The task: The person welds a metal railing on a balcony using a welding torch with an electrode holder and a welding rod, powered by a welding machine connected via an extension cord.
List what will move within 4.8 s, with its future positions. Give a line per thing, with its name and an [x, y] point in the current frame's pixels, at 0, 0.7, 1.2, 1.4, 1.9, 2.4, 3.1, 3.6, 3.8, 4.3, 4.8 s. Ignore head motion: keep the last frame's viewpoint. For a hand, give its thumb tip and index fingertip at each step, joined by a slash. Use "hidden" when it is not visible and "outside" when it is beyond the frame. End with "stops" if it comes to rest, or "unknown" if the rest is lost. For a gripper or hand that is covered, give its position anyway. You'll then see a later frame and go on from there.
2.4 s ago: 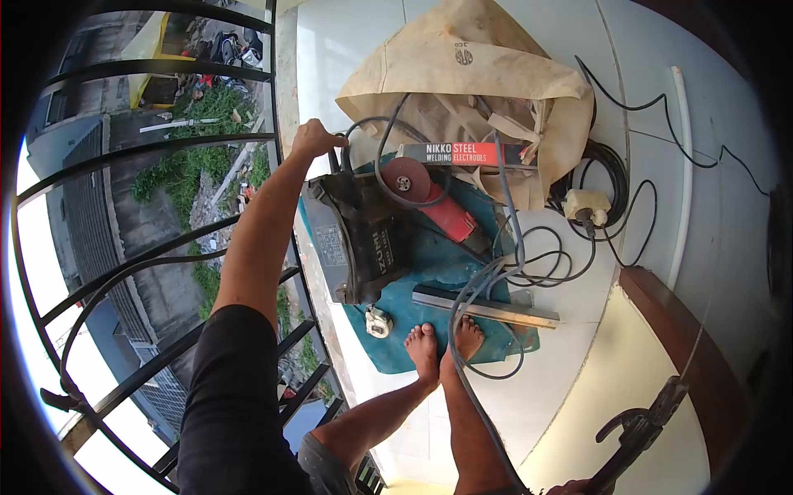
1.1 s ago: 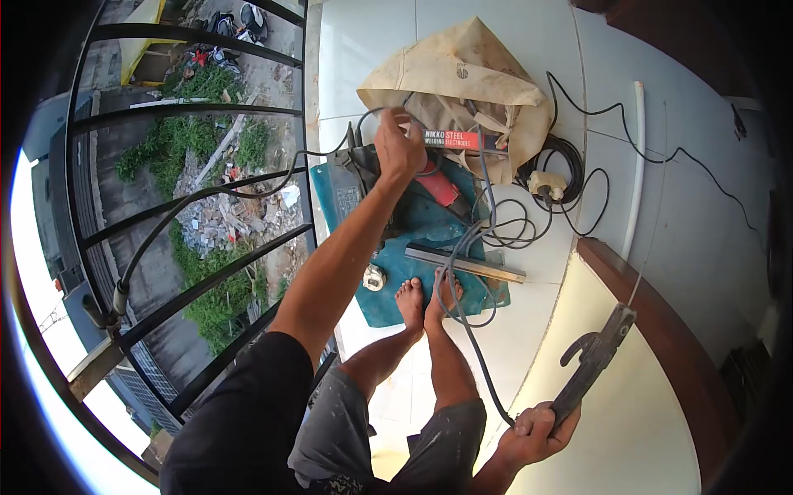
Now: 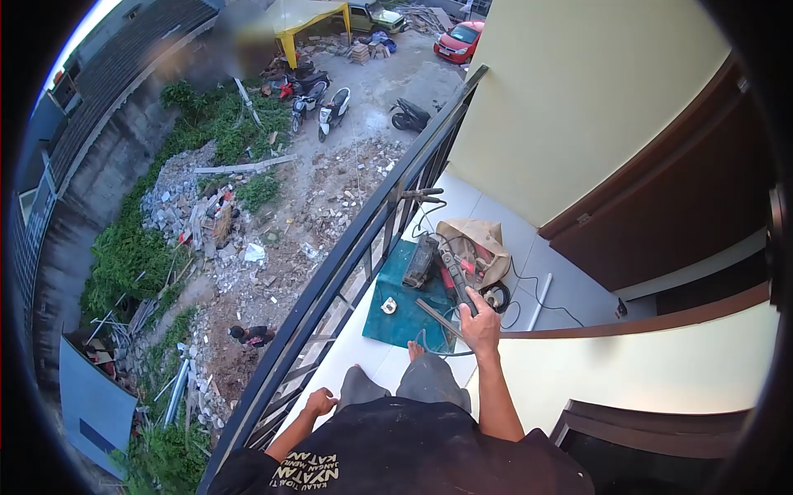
black electrode holder with welding rod: [460, 277] [459, 257] [452, 260] [464, 263] [490, 303] [503, 289] [499, 292] [450, 288] [443, 285] stops
left hand: [338, 401]/[332, 398] [337, 394]/[336, 395] [339, 407]/[336, 408] [342, 409]/[339, 410] [357, 400]/[348, 401] [396, 176]/[378, 165] [405, 176]/[389, 170] [408, 170]/[390, 172] stops
right hand: [465, 305]/[470, 288] [459, 268]/[463, 252] [457, 271]/[463, 256] [468, 283]/[476, 266] [486, 319]/[488, 315] [502, 313]/[503, 304] [502, 315]/[504, 302] [452, 313]/[460, 292] [445, 310]/[454, 290] stops

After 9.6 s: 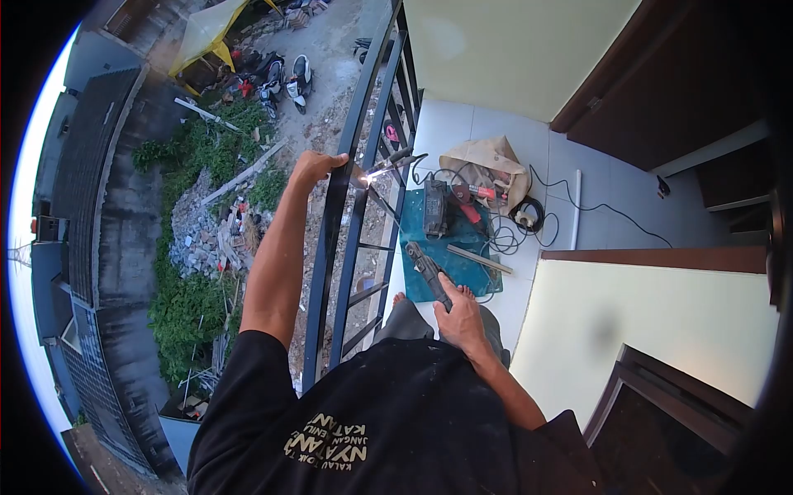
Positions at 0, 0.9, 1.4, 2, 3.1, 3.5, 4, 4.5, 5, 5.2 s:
black electrode holder with welding rod: [430, 273] [430, 273] [428, 272] [430, 272] [428, 272] [430, 272] [430, 272] [441, 275] [453, 279] [470, 271]

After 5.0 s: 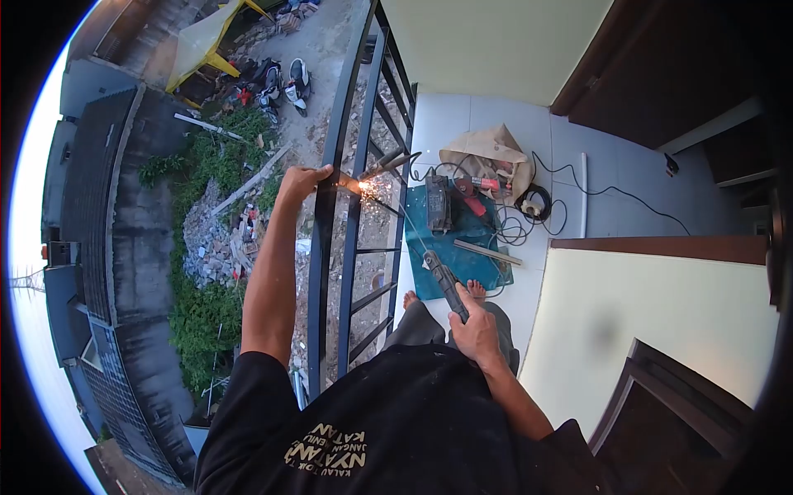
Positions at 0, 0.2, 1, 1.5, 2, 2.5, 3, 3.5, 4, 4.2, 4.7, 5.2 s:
black electrode holder with welding rod: [447, 285] [466, 275] [502, 265] [496, 268] [469, 282] [426, 299] [419, 296] stops
left hand: [331, 166]/[323, 179] [330, 168]/[319, 178] [321, 170]/[311, 178] [319, 170]/[309, 177] [329, 169]/[319, 173] [311, 236]/[306, 236] [312, 253]/[309, 252] stops
right hand: [452, 315]/[460, 285] [475, 311]/[482, 284] [510, 289]/[513, 266] [505, 291]/[508, 268] [485, 308]/[488, 276] [440, 332]/[447, 299] [431, 333]/[439, 299] unknown

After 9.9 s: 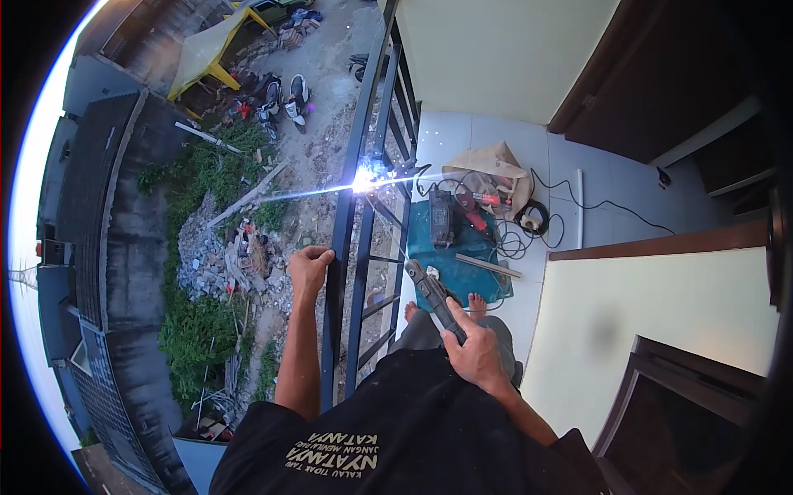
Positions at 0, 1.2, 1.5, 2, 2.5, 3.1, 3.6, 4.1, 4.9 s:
black electrode holder with welding rod: [435, 298] [504, 256] [429, 242] [326, 235] [223, 216] [181, 169] [211, 187] [229, 193] [235, 194]
left hand: [330, 253]/[326, 253] [329, 266]/[320, 268] [436, 297]/[454, 282] [282, 253]/[353, 281] [192, 256]/[229, 255] [311, 321]/[301, 312] [325, 317]/[310, 301] [319, 313]/[313, 298] [319, 311]/[315, 297]
right hand: [445, 334]/[451, 301] [515, 293]/[523, 265] [462, 303]/[445, 266] [365, 304]/[353, 257] [241, 252]/[226, 222] [143, 198]/[153, 162] [190, 184]/[194, 165] [218, 189]/[222, 181] [224, 188]/[231, 185]

